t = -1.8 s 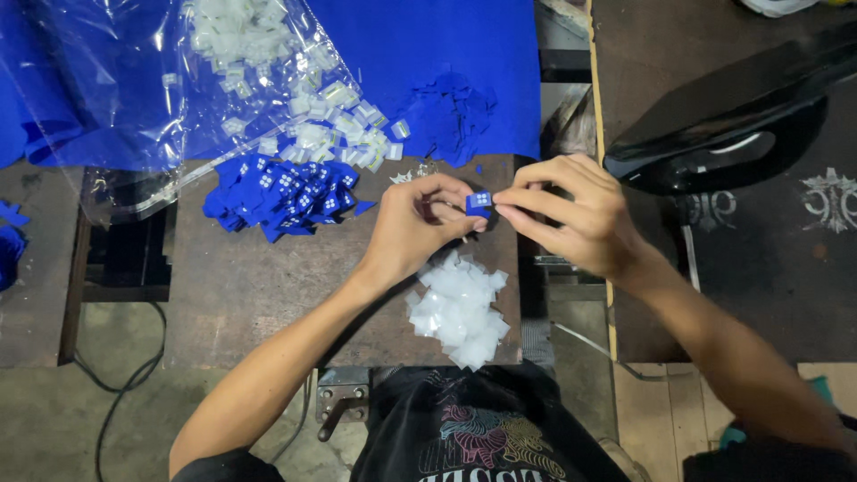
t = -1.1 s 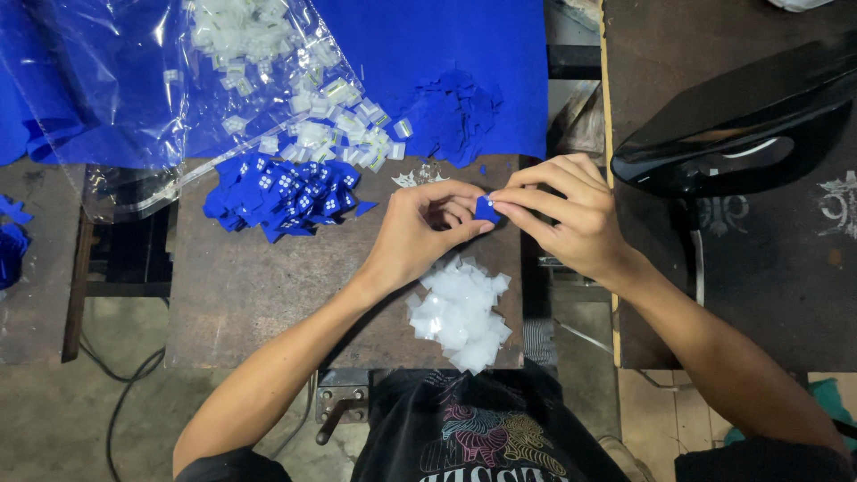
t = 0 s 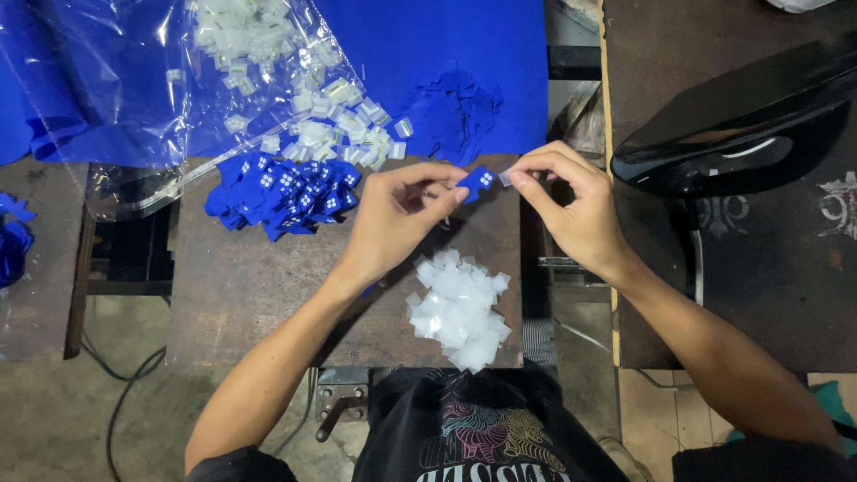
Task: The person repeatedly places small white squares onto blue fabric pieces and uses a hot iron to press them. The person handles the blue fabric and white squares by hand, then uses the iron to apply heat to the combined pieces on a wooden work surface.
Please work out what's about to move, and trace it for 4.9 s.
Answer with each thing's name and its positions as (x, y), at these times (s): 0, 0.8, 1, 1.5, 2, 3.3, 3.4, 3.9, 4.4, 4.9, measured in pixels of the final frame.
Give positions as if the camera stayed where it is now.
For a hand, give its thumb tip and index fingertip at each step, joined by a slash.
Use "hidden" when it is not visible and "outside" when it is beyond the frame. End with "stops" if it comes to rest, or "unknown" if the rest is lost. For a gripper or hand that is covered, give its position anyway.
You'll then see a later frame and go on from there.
small blue fabric piece: (477, 183) (279, 182) (222, 184) hidden hidden hidden hidden hidden hidden hidden
left hand: (462, 198)/(465, 176) (336, 167)/(346, 153) (277, 161)/(284, 153) (239, 140)/(241, 132) (351, 148)/(377, 114) (373, 150)/(380, 90) (369, 147)/(378, 87) (369, 150)/(376, 85) (367, 145)/(360, 84) (373, 138)/(361, 132)
right hand: (509, 174)/(507, 174) (467, 285)/(473, 289) (464, 280)/(476, 280) (464, 273)/(473, 272) (476, 231)/(466, 226) stops

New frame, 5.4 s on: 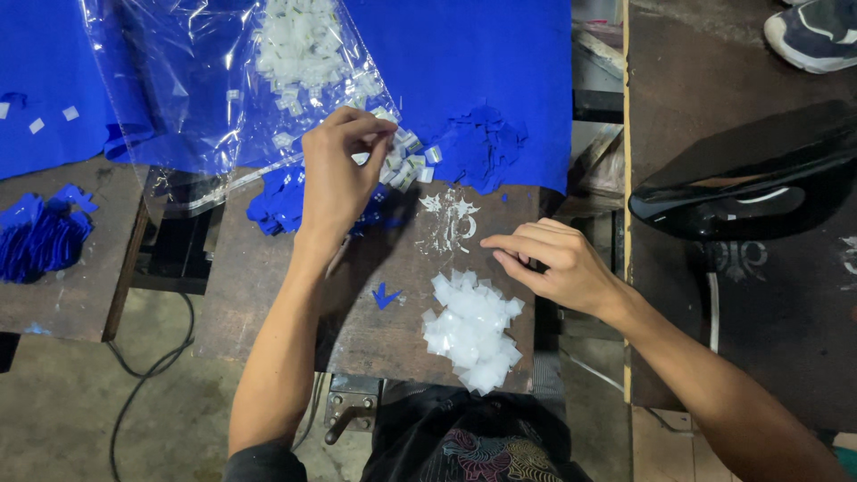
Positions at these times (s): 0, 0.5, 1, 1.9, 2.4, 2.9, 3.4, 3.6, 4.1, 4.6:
small translucent white transfer square: (392, 130) (508, 226) (514, 219) (513, 227) (527, 211) (547, 197) (521, 214) (512, 218) (508, 221) (505, 221)
small blue fabric piece: hidden hidden hidden hidden (480, 159) (499, 233) (497, 244) stops
left hand: (394, 137)/(398, 128) (506, 229)/(509, 214) (481, 191)/(493, 175) (475, 172)/(478, 148) (493, 171)/(492, 155) (496, 247)/(501, 211) (508, 219)/(509, 202) (505, 216)/(506, 203) (500, 226)/(501, 215) (498, 227)/(497, 216)
right hand: (496, 250)/(486, 245) (503, 236)/(508, 226) (513, 222)/(516, 215) (514, 227)/(511, 219) (531, 209)/(525, 202) (554, 194)/(552, 183) (528, 212)/(530, 196) (519, 221)/(522, 206) (509, 229)/(515, 211) (506, 227)/(510, 216)

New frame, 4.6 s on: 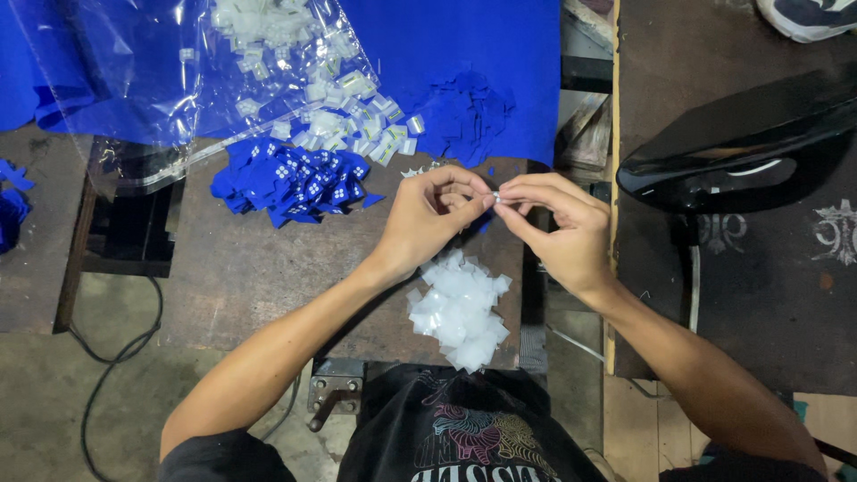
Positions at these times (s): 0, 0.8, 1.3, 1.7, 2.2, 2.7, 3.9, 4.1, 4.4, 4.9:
black clothes iron: (741, 155) (741, 155) (741, 155) (741, 155) (741, 155) (741, 155) (741, 155) (744, 146) (704, 140) (608, 194)
small translucent white transfer square: (495, 197) (494, 200) (482, 205) stops
left hand: (487, 203)/(486, 191) (487, 209)/(488, 196) (471, 227)/(466, 199) (470, 226)/(466, 201) (470, 226)/(465, 202) (470, 225)/(465, 201) (468, 228)/(448, 213) (440, 199)/(442, 205) (406, 192)/(422, 186) (463, 220)/(460, 217)
right hand: (498, 203)/(502, 191) (494, 207)/(494, 198) (487, 207)/(485, 188) (484, 209)/(483, 186) (486, 206)/(485, 187) (487, 205)/(485, 187) (831, 200)/(835, 180) (798, 169)/(787, 163) (693, 106)/(743, 110) (560, 199)/(622, 177)

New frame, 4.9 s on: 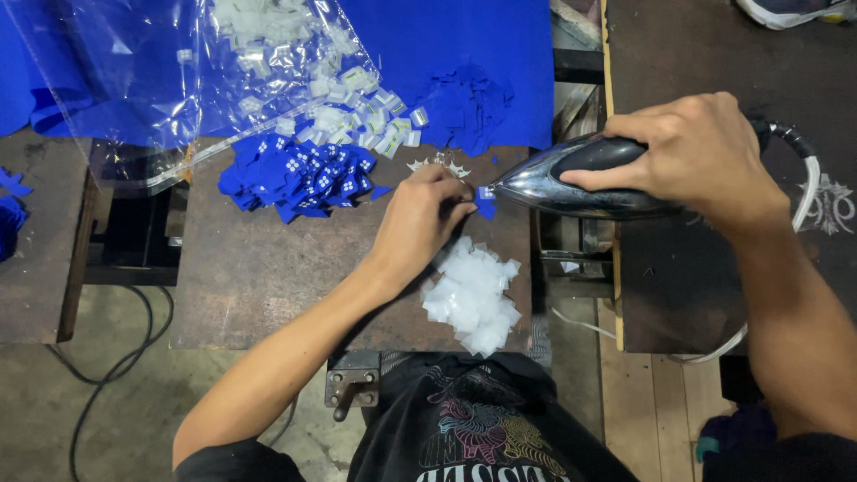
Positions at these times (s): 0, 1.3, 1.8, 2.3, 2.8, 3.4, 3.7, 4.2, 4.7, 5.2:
black clothes iron: (609, 175) (601, 173) (601, 176) (600, 177) (733, 101) (730, 102) (728, 118) stops
small translucent white transfer square: (486, 193) (486, 193) (486, 193) (486, 193) (486, 193) (492, 192) (491, 190) (509, 173) (504, 155) (503, 160)
small blue fabric piece: (485, 204) (485, 204) (485, 204) (485, 204) (485, 204) (491, 201) (491, 200) (509, 181) (499, 165) (503, 170)
left hand: (474, 205)/(470, 203) (474, 212)/(474, 208) (474, 210)/(477, 206) (474, 212)/(474, 211) (478, 213)/(481, 208) (475, 215)/(482, 208) (475, 217)/(480, 207) (494, 203)/(497, 195) (498, 166)/(497, 143) (496, 174)/(498, 154)
right hand: (568, 178)/(626, 155) (560, 181)/(609, 156) (561, 184)/(624, 164) (559, 186)/(611, 159) (765, 45)/(794, 60) (817, 92)/(774, 120) (808, 130)/(767, 134) (561, 138)/(549, 162) (510, 158)/(506, 152) (514, 162)/(515, 153)

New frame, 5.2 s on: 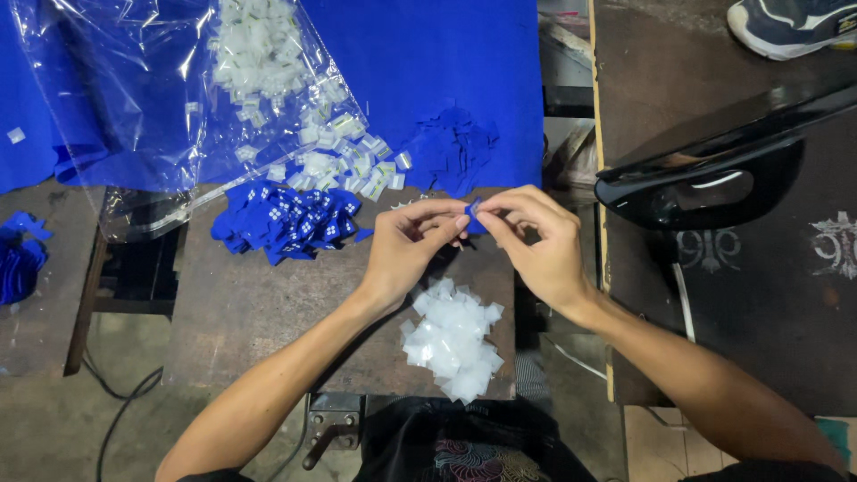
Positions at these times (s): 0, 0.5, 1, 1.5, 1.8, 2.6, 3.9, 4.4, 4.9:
small translucent white transfer square: (473, 210) (479, 204) (448, 294) hidden hidden hidden hidden hidden hidden
small blue fabric piece: (474, 220) (471, 216) (241, 202) (230, 199) hidden hidden hidden (279, 165) (279, 165)
small translucent white transfer square: hidden hidden hidden hidden hidden hidden hidden (424, 196) (482, 226)
left hand: (468, 223)/(470, 203) (462, 218)/(462, 201) (282, 170)/(295, 162) (240, 194)/(253, 181) (223, 165)/(244, 150) (304, 165)/(310, 157) (349, 160)/(356, 160) (423, 190)/(429, 183) (477, 225)/(485, 210)
right hand: (482, 213)/(482, 205) (492, 206)/(488, 203) (450, 308)/(457, 310) (448, 311)/(451, 309) (451, 300)/(454, 301) (450, 299)/(458, 297) (457, 280)/(458, 278) (459, 257)/(462, 238) (480, 232)/(487, 223)

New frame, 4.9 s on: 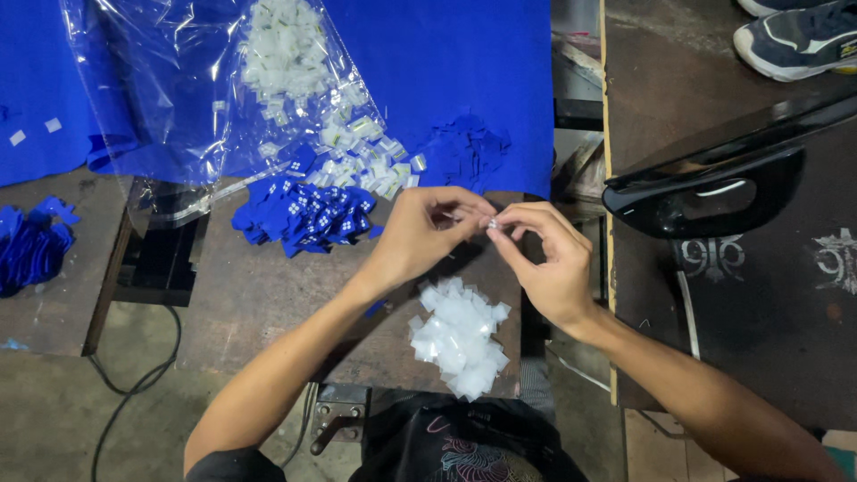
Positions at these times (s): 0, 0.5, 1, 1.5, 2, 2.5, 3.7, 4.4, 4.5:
small translucent white transfer square: (493, 224) (500, 223) (490, 223) (489, 223) (494, 217) (504, 202) (471, 235) stops
small blue fabric piece: hidden hidden hidden hidden (440, 162) (485, 242) (474, 246) stops
left hand: (488, 224)/(496, 209) (496, 227)/(499, 221) (493, 226)/(497, 220) (450, 161)/(446, 140) (448, 161)/(451, 158) (482, 233)/(480, 228) (465, 255)/(462, 229) stops
right hand: (491, 229)/(498, 219) (498, 225)/(515, 199) (492, 226)/(496, 225) (491, 227)/(493, 226) (494, 223)/(496, 221) (504, 207)/(505, 202) (474, 242)/(472, 236) (478, 240)/(471, 228) (478, 240)/(473, 228)

